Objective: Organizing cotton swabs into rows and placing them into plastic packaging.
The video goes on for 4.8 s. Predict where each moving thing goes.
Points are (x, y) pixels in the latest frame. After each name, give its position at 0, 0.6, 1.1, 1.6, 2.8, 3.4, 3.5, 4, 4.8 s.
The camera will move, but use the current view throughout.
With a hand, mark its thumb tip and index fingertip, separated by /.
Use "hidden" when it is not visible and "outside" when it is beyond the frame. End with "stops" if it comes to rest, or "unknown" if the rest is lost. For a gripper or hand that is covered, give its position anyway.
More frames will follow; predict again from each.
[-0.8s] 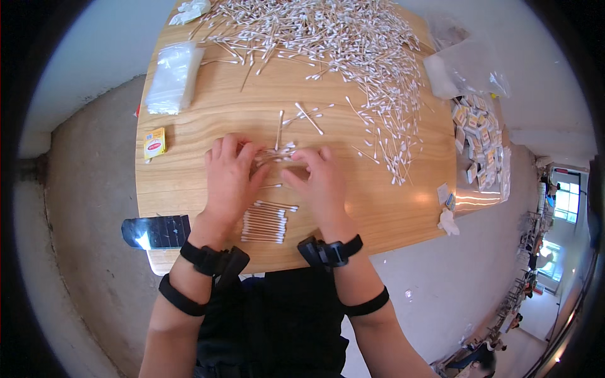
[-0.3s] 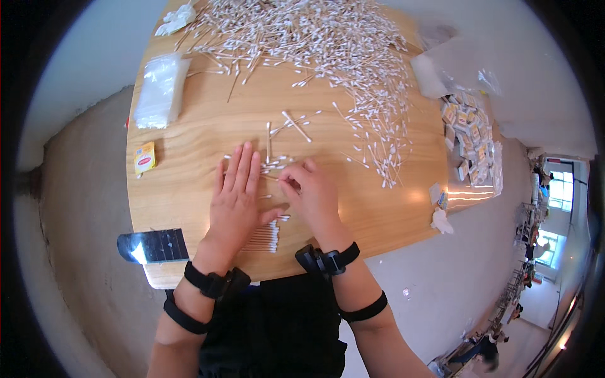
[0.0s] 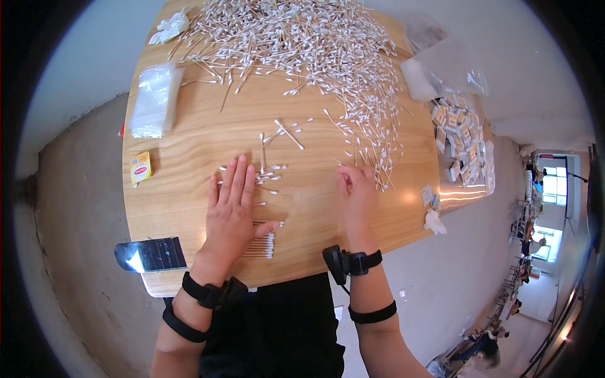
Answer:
single wooden cotton swab: (289, 134) (289, 134) (289, 134) (289, 134) (269, 155) hidden hidden hidden hidden
left hand: (275, 225)/(249, 165) (275, 236)/(255, 177) unknown
right hand: (333, 178)/(334, 173) (287, 154)/(284, 150) (288, 127)/(288, 123) (328, 132)/(331, 127) (267, 160)/(270, 152) (300, 163)/(293, 157) (312, 172)/(303, 167) (300, 188)/(299, 178) (299, 194)/(298, 182)

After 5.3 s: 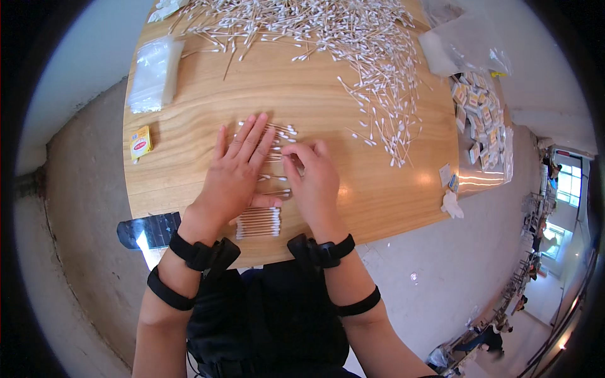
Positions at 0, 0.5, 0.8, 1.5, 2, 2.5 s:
loose bunch of cotton swabs: (268, 144) (264, 158) (263, 164) (263, 164) (262, 168) (256, 171)
left hand: (279, 201)/(270, 127) (280, 220)/(261, 141) (284, 224)/(270, 149) (278, 226)/(249, 145) (281, 221)/(253, 142) (264, 235)/(216, 163)
right hand: (285, 160)/(288, 152) (302, 154)/(302, 150) (310, 164)/(309, 156) (285, 149)/(286, 127) (306, 139)/(309, 134) (305, 170)/(302, 143)

